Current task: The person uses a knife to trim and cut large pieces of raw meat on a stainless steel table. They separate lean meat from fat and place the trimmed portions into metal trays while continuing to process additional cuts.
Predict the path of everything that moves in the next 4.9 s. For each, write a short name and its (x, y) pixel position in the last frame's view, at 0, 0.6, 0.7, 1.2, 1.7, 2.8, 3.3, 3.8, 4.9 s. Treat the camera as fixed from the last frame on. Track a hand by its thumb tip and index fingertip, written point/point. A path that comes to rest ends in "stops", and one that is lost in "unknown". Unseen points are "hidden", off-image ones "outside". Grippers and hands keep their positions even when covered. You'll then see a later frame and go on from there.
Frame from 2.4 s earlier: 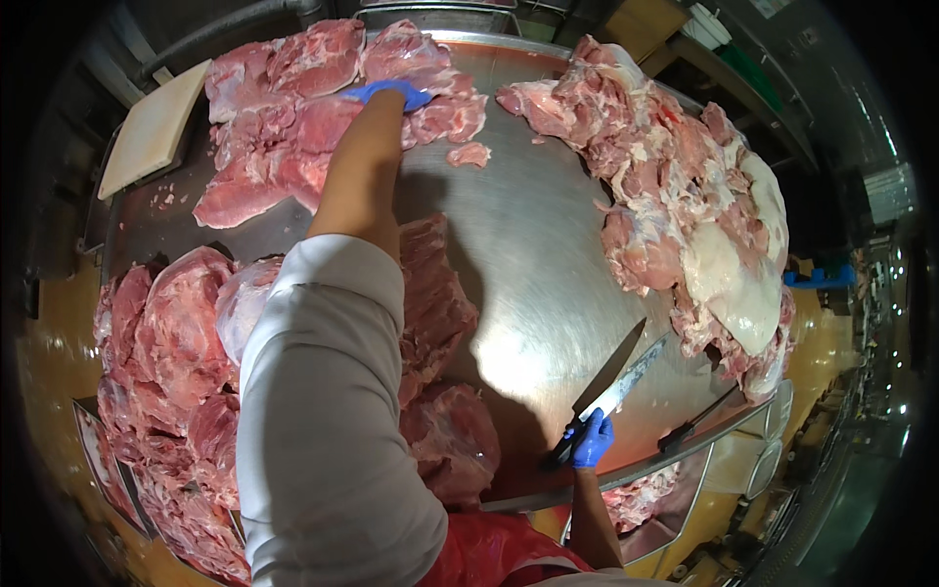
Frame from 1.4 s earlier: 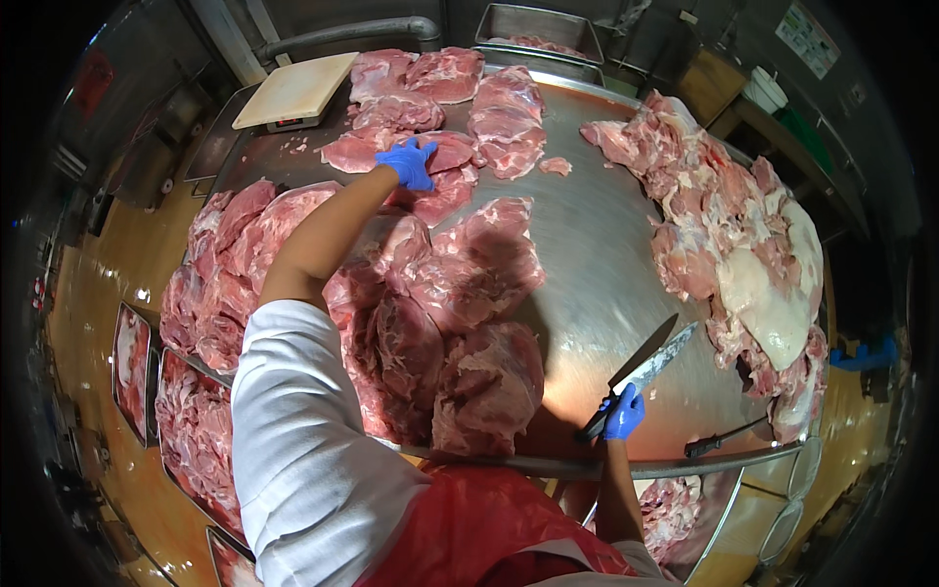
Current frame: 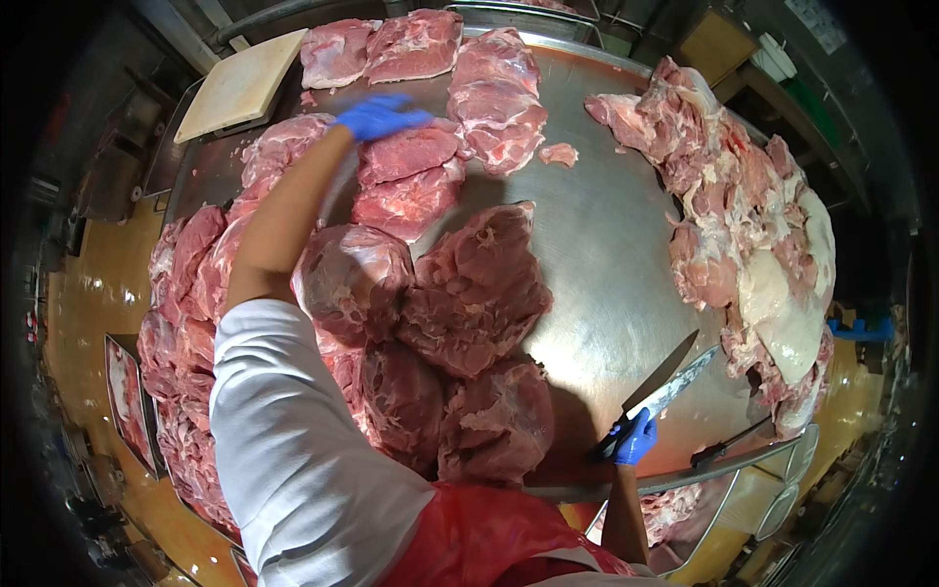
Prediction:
large black-handled butcher knife: (660, 399) (659, 405) (663, 396) (654, 406) (653, 402) (661, 402) (656, 392) (647, 380) (548, 409)
flat oblong lean pork cut: (408, 151) (337, 130) stops
flat red pork slab: (409, 200) (335, 177) stops
pink pork cut with fat streaks: (499, 128) (499, 128) (499, 128) (490, 131) (471, 178) hidden hidden hidden hidden
rounded pink pork cut: (496, 62) (496, 62) (496, 62) (496, 62) (503, 104) (503, 125) (462, 180) stops
left hand: (428, 142)/(416, 117) (428, 131)/(422, 102) (486, 116)/(486, 79) (501, 131)/(510, 112) (471, 186)/(484, 170) (527, 105)/(499, 92) (468, 147)/(430, 127) (348, 492)/(332, 482) (219, 402)/(202, 387)
right hand: (649, 413)/(638, 419) (648, 413)/(636, 419) (648, 409)/(637, 413) (645, 413)/(634, 420) (641, 411)/(630, 417) (650, 411)/(639, 418) (647, 399)/(634, 409) (636, 390)/(624, 396) (532, 424)/(538, 418)

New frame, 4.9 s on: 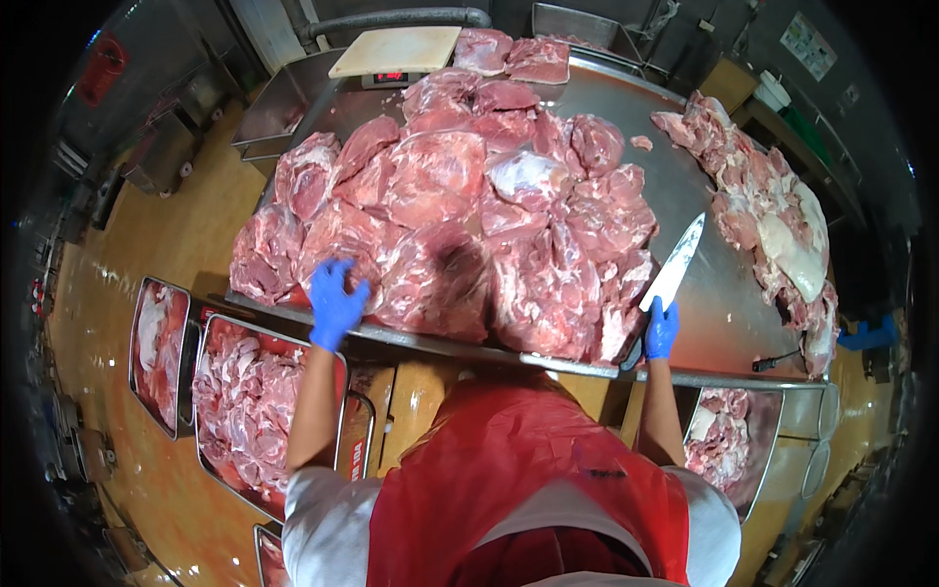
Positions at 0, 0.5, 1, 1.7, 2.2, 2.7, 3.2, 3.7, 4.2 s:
large black-handled butcher knife: (665, 285) (672, 289) (670, 281) (663, 272) (698, 328) (759, 431) (689, 514) (729, 495) (745, 470)
left hand: (364, 282)/(349, 263) (282, 252)/(252, 238) (305, 259)/(269, 241) (304, 262)/(292, 259) (574, 293)/(573, 285) (723, 379)/(725, 374) (710, 428)/(709, 421) (737, 431)/(738, 429) (746, 424)/(746, 423)
right hand: (656, 297)/(656, 299) (671, 295)/(660, 303) (665, 289)/(658, 293) (654, 282)/(655, 277) (694, 341)/(685, 342) (747, 439)/(739, 439) (684, 514)/(674, 515) (720, 498)/(715, 498) (738, 474)/(733, 475)

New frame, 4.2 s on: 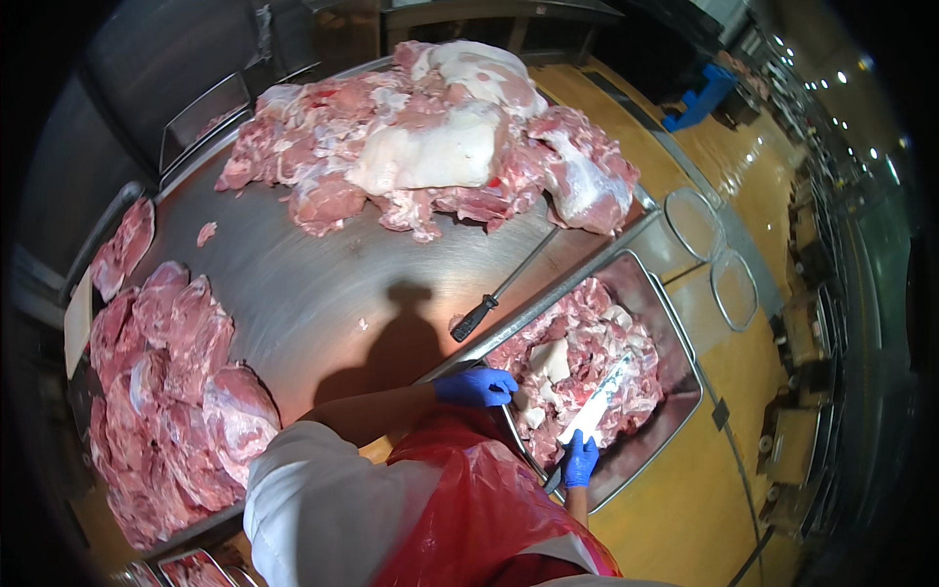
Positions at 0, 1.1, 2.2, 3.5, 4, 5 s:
large black-handled butcher knife: (587, 418) (504, 253) (456, 111) (377, 183) (375, 209) (500, 162)
large boneless pork leg with skin: (425, 158) (425, 158) (412, 169) (306, 283) (309, 277) (346, 273)
left hand: (507, 400)/(515, 392) (366, 354)/(371, 342) (387, 154)/(397, 145) (372, 304)/(361, 291) (312, 266)/(287, 256) (458, 223)/(455, 215)
right hand: (578, 431)/(572, 435) (502, 273)/(497, 277) (461, 123)/(458, 119) (376, 203)/(373, 207) (379, 219)/(375, 226) (500, 178)/(493, 179)

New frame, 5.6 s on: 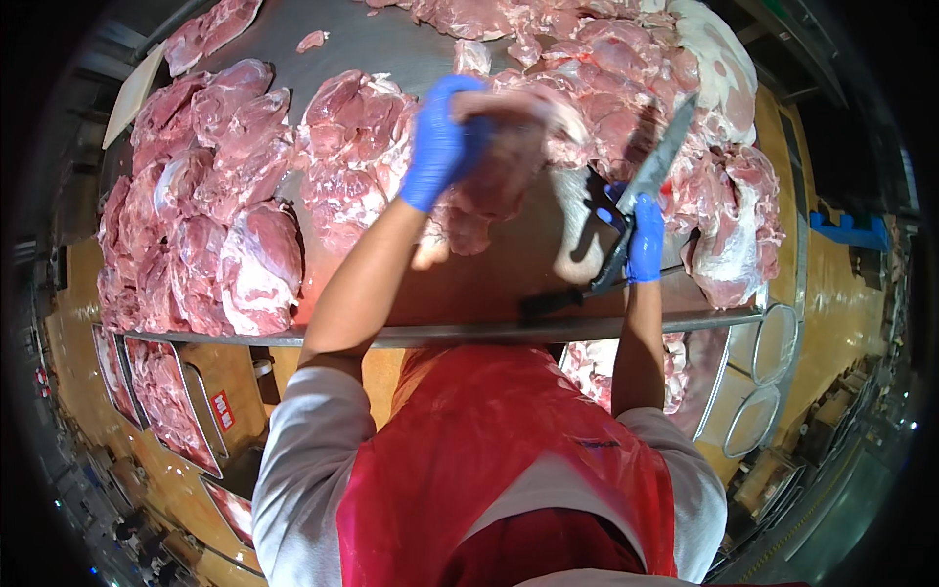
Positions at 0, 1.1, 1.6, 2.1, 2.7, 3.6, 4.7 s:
large black-handled butcher knife: (646, 182) (529, 141) (455, 152) (442, 134) (474, 147) (556, 114) (429, 212)
large boneless pork leg with skin: (448, 154) (402, 161) (391, 162) (394, 164) (399, 162) (451, 207) (420, 214)
left hand: (494, 123)/(489, 104) (447, 169)/(446, 136) (371, 165)/(373, 149) (401, 238)/(401, 205) (348, 137)/(340, 111) (459, 223)/(464, 218) (368, 130)/(365, 121)
right hand: (642, 198)/(626, 186) (519, 172)/(527, 180) (449, 171)/(470, 139) (430, 150)/(447, 126) (470, 162)/(497, 140) (544, 129)/(565, 105) (442, 228)/(430, 177)

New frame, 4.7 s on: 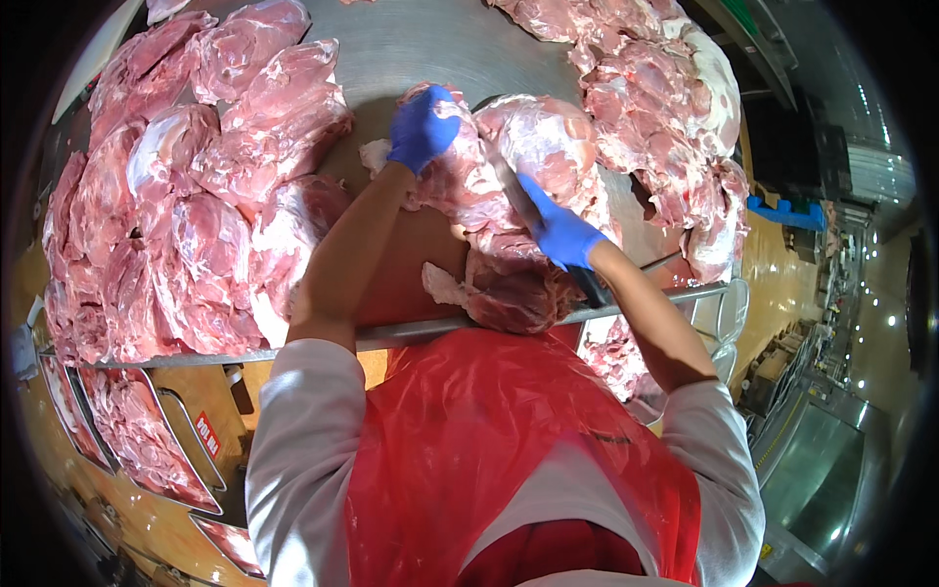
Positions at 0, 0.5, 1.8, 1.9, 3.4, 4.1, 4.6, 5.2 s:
large black-handled butcher knife: (524, 205) (521, 154) (604, 133) (588, 143) (509, 192) (524, 192) (582, 235) (551, 236)
large boneless pork leg with skin: (511, 205) (500, 206) (517, 223) (507, 217) (482, 249) (486, 252) (468, 238) (442, 230)
small pork cut with white membrane: (448, 158) (412, 166) (416, 119) stops
left hand: (459, 108)/(455, 98) (428, 127)/(417, 121) (490, 221)/(458, 187) (489, 201)/(458, 173) (435, 152)/(434, 142) (502, 296)/(510, 255) (433, 251)/(447, 228) (514, 253)/(514, 239)
right hand: (539, 223)/(526, 171) (528, 181)/(529, 126) (606, 167)/(611, 139) (600, 171)/(608, 142) (521, 197)/(490, 161) (554, 194)/(508, 175) (615, 252)/(588, 224) (579, 268)/(564, 235)

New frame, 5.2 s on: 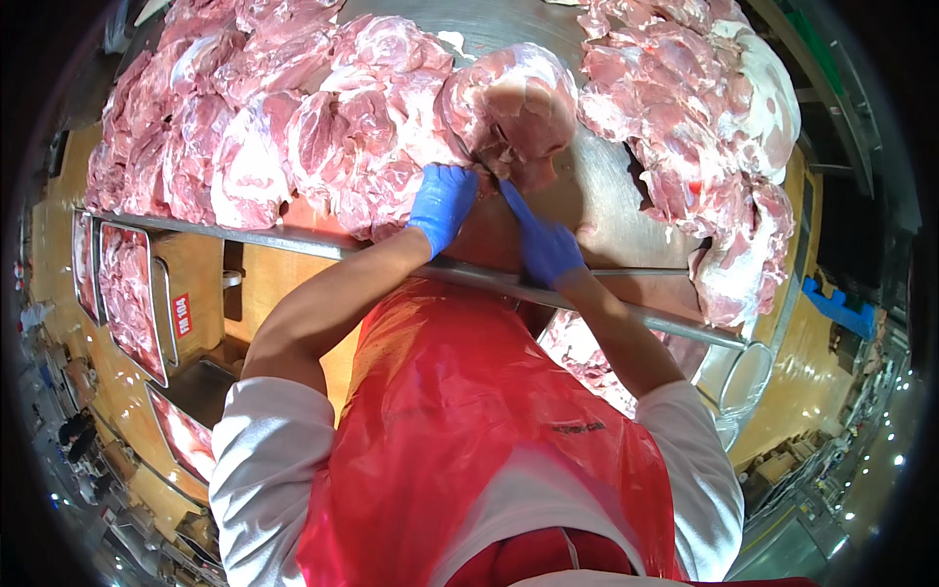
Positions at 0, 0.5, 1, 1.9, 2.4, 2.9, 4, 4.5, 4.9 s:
large black-handled butcher knife: (496, 182) (468, 128) (431, 71) (614, 178) (554, 35) (543, 77) (551, 136) (560, 62) (455, 118)
large boneless pork leg with skin: (384, 158) (386, 128) (391, 164) (442, 160) (442, 160) (395, 164) (446, 121) (465, 112) (462, 100)
thick round pork cut: (511, 106) (511, 106) (511, 106) (511, 106) (500, 59) outside stops
left hand: (459, 198)/(460, 182) (453, 161)/(456, 127) (387, 174)/(394, 127) (503, 65)/(492, 54) (484, 35)/(472, 27) (374, 143)/(362, 107) (364, 89)/(354, 61) (403, 107)/(390, 60) (367, 152)/(357, 104)
right hand: (528, 230)/(511, 183) (490, 187)/(482, 152) (459, 125)/(449, 126) (592, 191)/(596, 186) (546, 49)/(543, 45) (530, 107)/(536, 101) (532, 157)/(546, 144) (553, 80)/(563, 70) (453, 136)/(457, 142)

